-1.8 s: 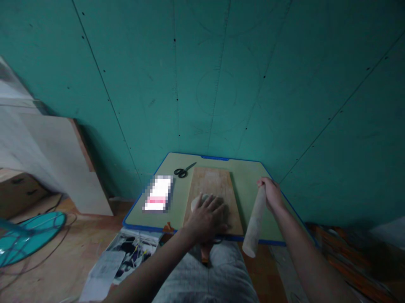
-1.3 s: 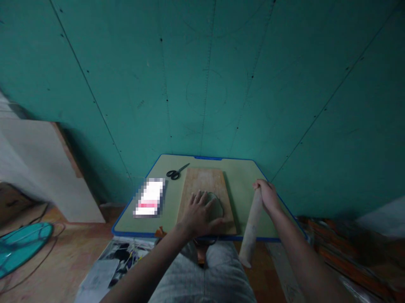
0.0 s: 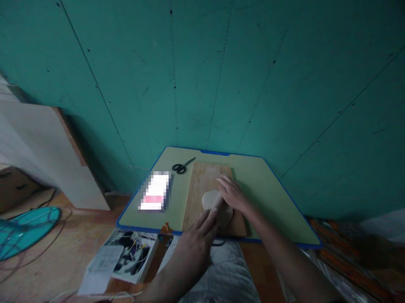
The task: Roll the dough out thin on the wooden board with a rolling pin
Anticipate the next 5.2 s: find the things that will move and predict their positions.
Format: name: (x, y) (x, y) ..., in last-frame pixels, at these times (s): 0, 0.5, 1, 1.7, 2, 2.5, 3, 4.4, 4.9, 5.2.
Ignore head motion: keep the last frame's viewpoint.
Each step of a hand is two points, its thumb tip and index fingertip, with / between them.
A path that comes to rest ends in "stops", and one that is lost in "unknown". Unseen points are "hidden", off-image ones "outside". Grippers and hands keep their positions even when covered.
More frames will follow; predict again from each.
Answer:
wooden rolling pin: (215, 208) (207, 207) (199, 200) (216, 205) (216, 199) (216, 190) (212, 202) (221, 202) (215, 212) (217, 214)
left hand: (200, 241)/(220, 222) (195, 226)/(210, 203) (179, 218)/(194, 199) (206, 196)/(204, 185) (207, 184)/(205, 178) (209, 171)/(204, 169) (202, 184)/(202, 181) (217, 185)/(218, 184) (221, 196)/(230, 192) (229, 197)/(235, 197)
right hand: (219, 185)/(214, 181) (213, 185)/(208, 178) (207, 180)/(203, 174) (227, 217)/(230, 199) (226, 203)/(233, 187) (227, 186)/(228, 177) (222, 222)/(222, 200) (234, 217)/(226, 199) (201, 248)/(198, 251) (197, 252)/(194, 254)

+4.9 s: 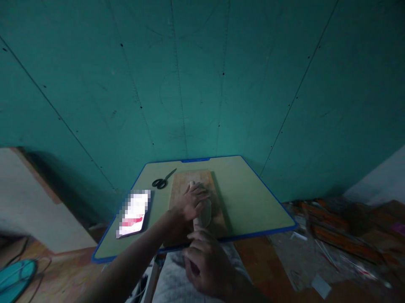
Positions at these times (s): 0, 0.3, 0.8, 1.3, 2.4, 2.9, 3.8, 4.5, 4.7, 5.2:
wooden rolling pin: (197, 221) (199, 222) (208, 226) (215, 225) (208, 218) (201, 214) (199, 196) (205, 224) (203, 221) (201, 222)
left hand: (203, 202)/(211, 197) (210, 202)/(218, 200) (224, 198)/(228, 197) (228, 196)/(231, 196) (202, 203)/(206, 199) (190, 219)/(192, 206) (192, 190)/(192, 184) (205, 248)/(199, 222) (210, 258)/(211, 232) (214, 268)/(220, 265)
right hand: (185, 261)/(183, 265) (180, 267)/(178, 269) (202, 275)/(194, 274) (217, 277)/(209, 280) (219, 256)/(206, 239) (212, 219)/(212, 204) (204, 186)/(206, 178) (206, 203)/(204, 196) (199, 204)/(197, 192) (183, 207)/(177, 199)

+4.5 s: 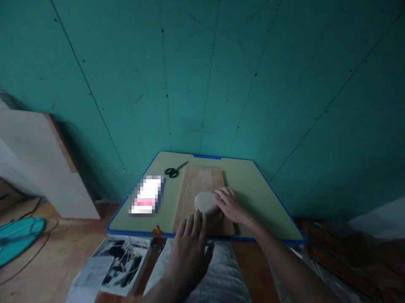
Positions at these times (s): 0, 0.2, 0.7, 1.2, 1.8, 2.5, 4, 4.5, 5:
wooden rolling pin: (211, 219) (210, 216) (210, 216) (199, 217) (213, 216) (211, 213) (213, 209) (205, 214) (194, 206)
left hand: (210, 242)/(207, 216) (214, 252)/(218, 228) (218, 262)/(224, 260) (204, 264)/(208, 268) (226, 269)/(217, 272) (234, 267)/(225, 272) (204, 242)/(219, 230) (195, 230)/(206, 212) (185, 209)/(184, 196)
right hand: (214, 200)/(212, 193) (207, 199)/(206, 187) (192, 199)/(187, 190) (184, 197)/(182, 188) (210, 196)/(206, 184) (194, 184)/(194, 180) (207, 184)/(211, 191) (203, 185)/(207, 192) (198, 179)/(197, 186)

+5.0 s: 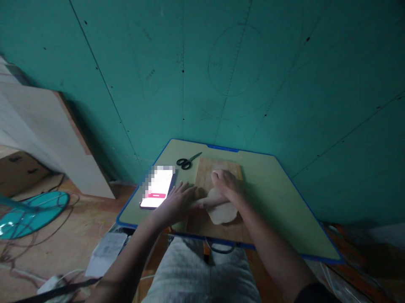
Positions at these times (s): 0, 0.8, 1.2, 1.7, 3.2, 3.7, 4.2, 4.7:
wooden rolling pin: (208, 202) (216, 220) (218, 210) (212, 198) (216, 201) (219, 200) (214, 190) (213, 185)
left hand: (198, 205)/(197, 190) (218, 216)/(211, 197) (218, 218)/(212, 201) (210, 188)/(203, 186) (217, 204)/(210, 191) (216, 205)/(210, 200) (211, 179)/(204, 180) (209, 171)/(202, 170)
right hand: (213, 174)/(212, 180) (220, 195)/(219, 200) (227, 188)/(226, 197) (221, 174)/(219, 179) (222, 182)/(220, 190) (230, 167)/(235, 175) (218, 162)/(216, 167) (219, 155)/(217, 159)

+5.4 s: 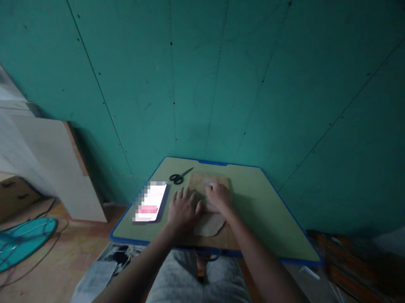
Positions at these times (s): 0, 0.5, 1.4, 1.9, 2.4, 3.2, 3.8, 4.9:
wooden rolling pin: (204, 207) (208, 221) (198, 220) (203, 222) (207, 226) (223, 219) stops
left hand: (201, 202)/(197, 196) (198, 250)/(203, 224) (190, 269)/(206, 246) (196, 263)/(214, 250) (183, 232)/(197, 215) (218, 193)/(215, 188) (225, 183)/(221, 185) (222, 188)/(215, 187)
right hand: (210, 186)/(208, 192) (220, 202)/(218, 202) (187, 190)/(187, 188) (195, 193)/(193, 189) (226, 224)/(225, 211) (240, 227)/(240, 233) unknown

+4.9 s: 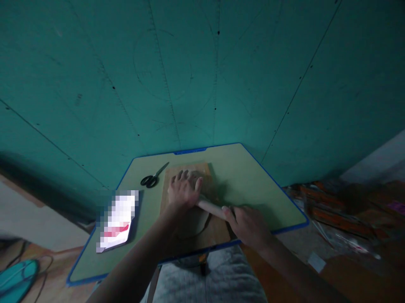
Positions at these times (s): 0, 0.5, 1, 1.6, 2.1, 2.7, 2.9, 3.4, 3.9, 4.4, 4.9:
wooden rolling pin: (210, 208) (213, 195) (209, 205) (194, 221) (202, 224) (213, 227) (216, 224) (193, 220) (191, 214) (191, 211) (189, 200)
left hand: (201, 178)/(195, 178) (205, 164)/(199, 167) (197, 180)/(195, 178) (189, 196)/(195, 187) (216, 187)/(217, 185) (229, 178)/(225, 182) (232, 179)/(225, 185) (193, 193)/(198, 189) (175, 211)/(178, 206) (185, 225)/(180, 207) (183, 199)/(176, 189)
right hand: (225, 210)/(230, 217) (236, 198)/(235, 196) (225, 208)/(228, 213) (196, 272)/(187, 265) outside/(192, 300) (213, 292)/outside (226, 284)/(223, 299) (185, 268)/(176, 270) (208, 209)/(207, 203) (206, 194)/(201, 189) (199, 178)/(196, 177)

